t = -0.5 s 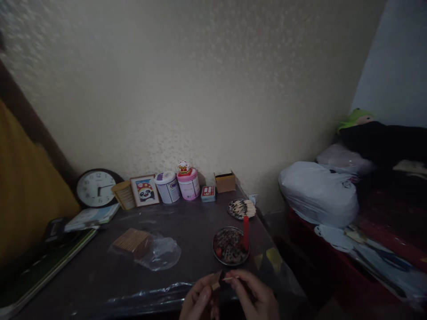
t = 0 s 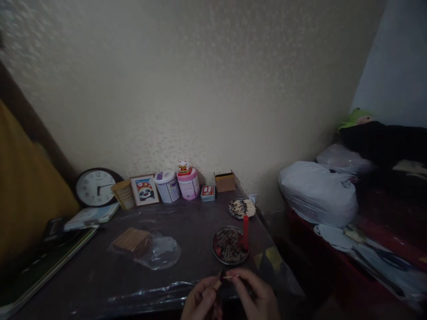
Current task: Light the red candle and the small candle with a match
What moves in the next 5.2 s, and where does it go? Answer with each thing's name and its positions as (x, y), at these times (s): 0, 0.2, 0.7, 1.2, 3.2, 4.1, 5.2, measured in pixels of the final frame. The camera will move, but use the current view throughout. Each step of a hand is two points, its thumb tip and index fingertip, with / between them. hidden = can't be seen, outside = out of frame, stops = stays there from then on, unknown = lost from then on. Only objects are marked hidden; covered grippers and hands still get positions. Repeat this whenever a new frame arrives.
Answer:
small brown matchbox: (218, 283) (217, 282) (217, 282) (218, 283) (172, 263) (171, 263) (173, 260)
wooden matchstick: (228, 277) (229, 275) (228, 278) (226, 280) (229, 265) (236, 264) (234, 262)
left hand: (212, 287)/(221, 280) (212, 287)/(221, 279) (212, 287)/(221, 280) (213, 287)/(221, 281) (167, 274)/(170, 286) (165, 268)/(167, 279) (168, 264)/(167, 281)
right hand: (234, 276)/(228, 277) (235, 275)/(230, 275) (235, 279)/(230, 278) (234, 284)/(227, 283) (237, 261)/(234, 262) (243, 259)/(240, 257) (241, 258)/(238, 258)

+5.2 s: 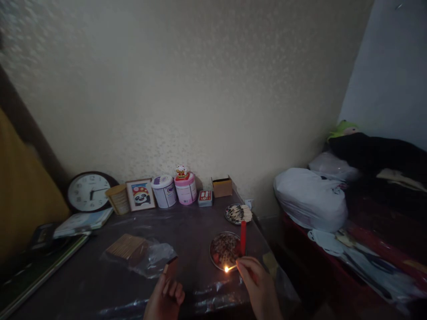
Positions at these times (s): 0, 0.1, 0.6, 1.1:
left hand: (166, 272)/(164, 289) (166, 271)/(166, 285) (169, 272)/(170, 282) (167, 274)/(166, 290)

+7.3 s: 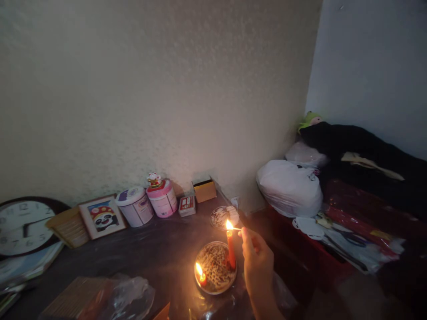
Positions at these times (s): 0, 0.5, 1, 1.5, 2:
wooden matchstick: (236, 229) (236, 231) (238, 269) (264, 267) (227, 313)
right hand: (244, 229)/(239, 232) (245, 233)/(241, 242) (248, 261)/(256, 288) (247, 274)/(247, 297) (231, 295)/(244, 312)

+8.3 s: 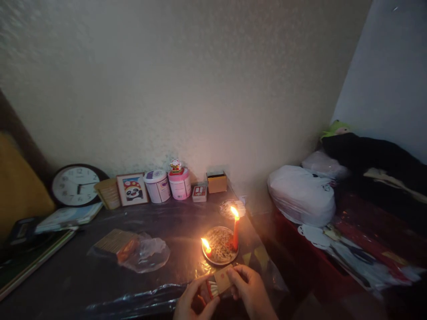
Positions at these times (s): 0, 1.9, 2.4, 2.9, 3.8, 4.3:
small brown matchbox: (222, 281) (222, 300) (220, 303) (218, 305) (210, 294) (214, 287)
right hand: (227, 267)/(227, 279) (223, 278)/(224, 290) (227, 268)/(228, 279) (228, 269)/(227, 279) (217, 280)/(215, 285) (218, 278)/(217, 288)

